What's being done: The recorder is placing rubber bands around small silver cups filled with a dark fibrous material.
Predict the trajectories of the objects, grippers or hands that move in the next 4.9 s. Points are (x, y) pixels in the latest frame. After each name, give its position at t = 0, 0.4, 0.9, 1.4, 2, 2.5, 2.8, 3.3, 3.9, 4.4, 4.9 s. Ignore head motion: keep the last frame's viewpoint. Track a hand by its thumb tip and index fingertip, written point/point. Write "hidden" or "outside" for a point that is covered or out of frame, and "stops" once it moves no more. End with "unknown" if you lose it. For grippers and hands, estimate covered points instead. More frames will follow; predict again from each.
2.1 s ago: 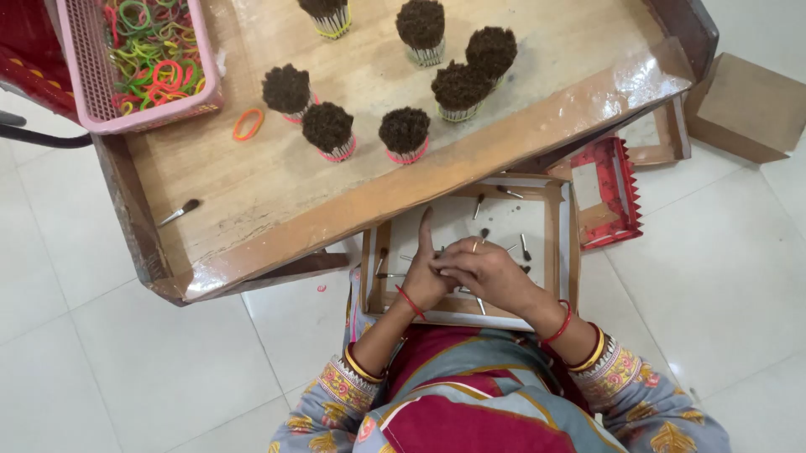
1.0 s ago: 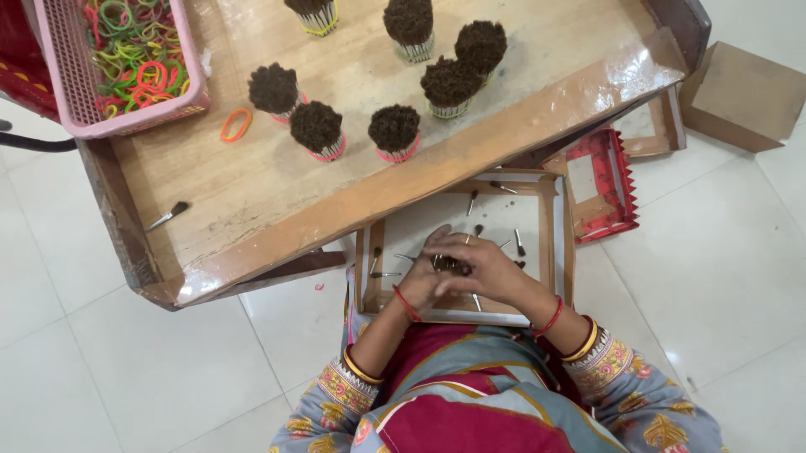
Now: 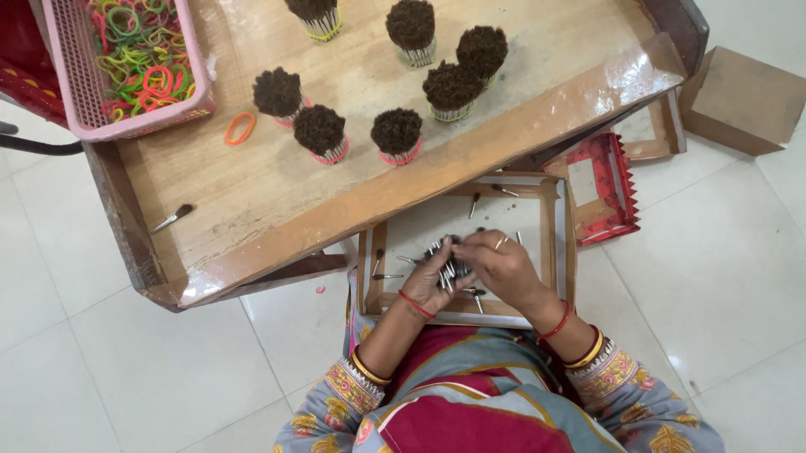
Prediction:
bunch of small silver brush heads with dark bristles: (451, 264) (456, 275) (448, 268) (454, 280) (444, 265) (450, 269) (443, 267) (444, 269) (452, 259) (440, 259) (427, 249)
left hand: (447, 242)/(455, 242) (464, 274)/(463, 240) (462, 274)/(432, 214) (467, 266)/(467, 248) (459, 274)/(425, 210) (468, 275)/(463, 234) (466, 275)/(426, 214) (462, 271)/(421, 211) (460, 268)/(465, 244) (446, 250)/(446, 242) (441, 245)/(435, 231)
right hand: (465, 260)/(458, 250) (446, 311)/(428, 255) (452, 272)/(439, 261) (442, 311)/(426, 250) (458, 272)/(447, 262) (442, 299)/(432, 256) (448, 278)/(439, 264) (448, 282)/(435, 273) (455, 259)/(448, 235) (463, 235)/(464, 228) (467, 219)/(467, 214)

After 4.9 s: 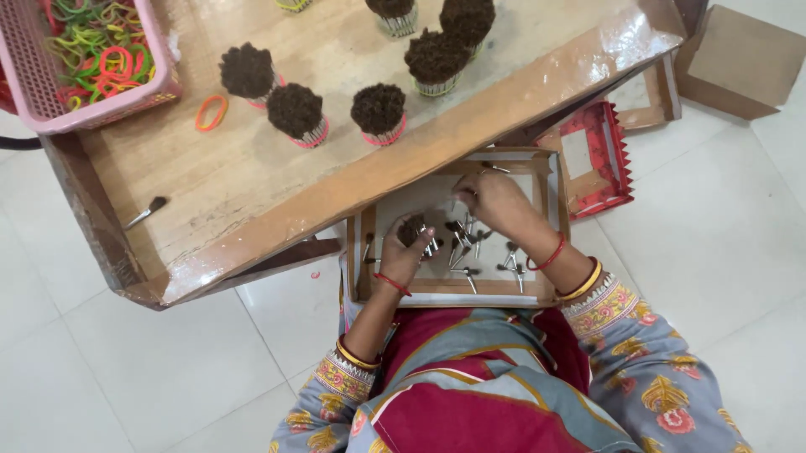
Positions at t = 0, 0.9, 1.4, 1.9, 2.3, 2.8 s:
bunch of small silver brush heads with dark bristles: (417, 235) (472, 270) (433, 249) (403, 246) (425, 238) (434, 242)
left hand: (431, 230)/(424, 216) (475, 280)/(473, 262) (447, 259)/(444, 236) (401, 250)/(399, 235) (430, 226)/(433, 220) (443, 258)/(447, 232)
right hand: (455, 203)/(456, 197) (480, 238)/(472, 217) (435, 272)/(430, 225) (446, 249)/(452, 243) (434, 257)/(434, 211) (431, 270)/(417, 222)

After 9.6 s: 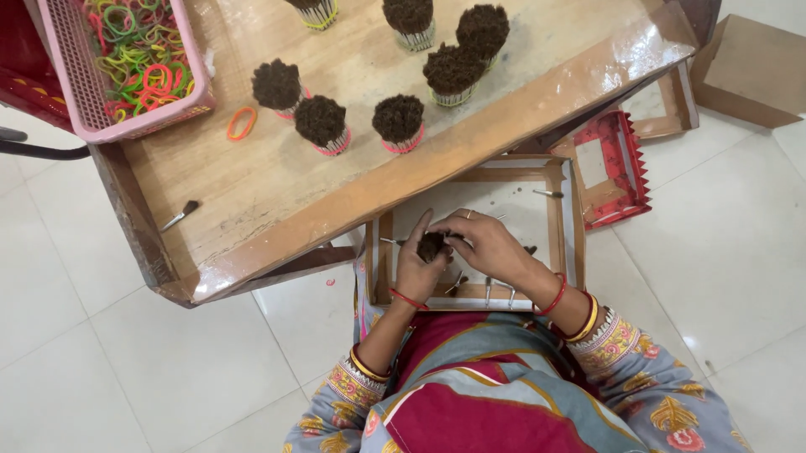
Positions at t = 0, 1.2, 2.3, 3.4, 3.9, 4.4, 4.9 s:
bunch of small silver brush heads with dark bristles: (432, 247) (411, 238) (454, 258) (440, 256) (455, 276) (411, 250) (436, 258)
left hand: (445, 251)/(433, 213) (425, 236)/(421, 229) (468, 258)/(470, 242) (449, 245)/(449, 242) (472, 273)/(474, 241) (427, 243)/(424, 238) (454, 270)/(450, 250)
right hand: (449, 242)/(434, 227) (456, 236)/(452, 213) (452, 289)/(440, 226) (457, 282)/(456, 228) (449, 305)/(438, 247) (441, 246)/(453, 236) (471, 235)/(469, 230)

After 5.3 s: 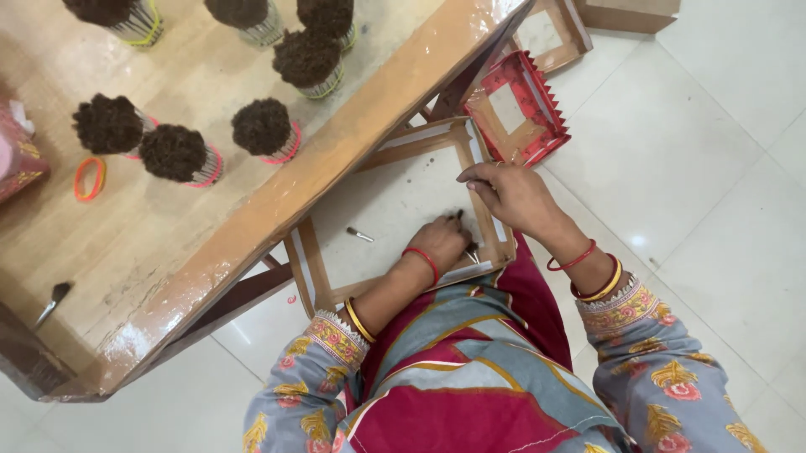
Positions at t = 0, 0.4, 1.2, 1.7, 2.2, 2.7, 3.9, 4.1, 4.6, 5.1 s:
bunch of small silver brush heads with dark bristles: (458, 234) (426, 235) (382, 248) (380, 252) (378, 245) (365, 256) (367, 248) (377, 240) (389, 246) (381, 244)
left hand: (464, 249)/(464, 244) (429, 245)/(426, 233) (397, 248)/(389, 219) (387, 237)/(389, 218) (392, 252)/(380, 214) (370, 239)/(373, 224) (378, 239)/(370, 227) (395, 238)/(384, 227) (400, 236)/(393, 223) (385, 226)/(381, 222)
right hand: (472, 185)/(465, 177) (442, 222)/(435, 206) (386, 257)/(365, 232) (379, 287)/(346, 225) (380, 263)/(355, 227) (379, 251)/(366, 245) (405, 220)/(429, 209) (403, 233)/(418, 225) (470, 220)/(479, 214) (393, 236)/(398, 227)

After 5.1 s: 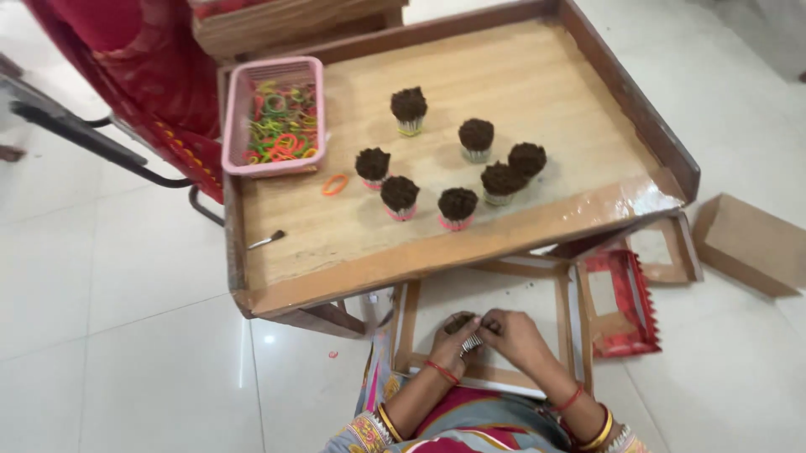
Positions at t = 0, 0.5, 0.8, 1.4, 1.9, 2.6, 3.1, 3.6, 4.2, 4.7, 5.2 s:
bunch of small silver brush heads with dark bristles: (466, 335) (474, 334) (479, 348) (461, 321) (478, 330) (478, 322) (482, 323) (494, 327) (507, 324) stops
left hand: (475, 322)/(472, 317) (485, 332)/(491, 314) (489, 341)/(496, 327) (470, 314)/(473, 308) (488, 325)/(493, 308) (490, 316)/(494, 300) (495, 341)/(485, 299) (483, 312)/(501, 310) (292, 147)/(290, 143) (263, 123)/(263, 126) (306, 115)/(303, 104)
right hand: (482, 332)/(488, 327) (467, 356)/(460, 297) (472, 370)/(461, 308) (479, 341)/(478, 279) (475, 348)/(465, 282) (477, 344)/(463, 276) (465, 344)/(472, 307) (483, 317)/(489, 313) (503, 295)/(503, 308) (501, 296)/(499, 308) (499, 295)/(497, 306)

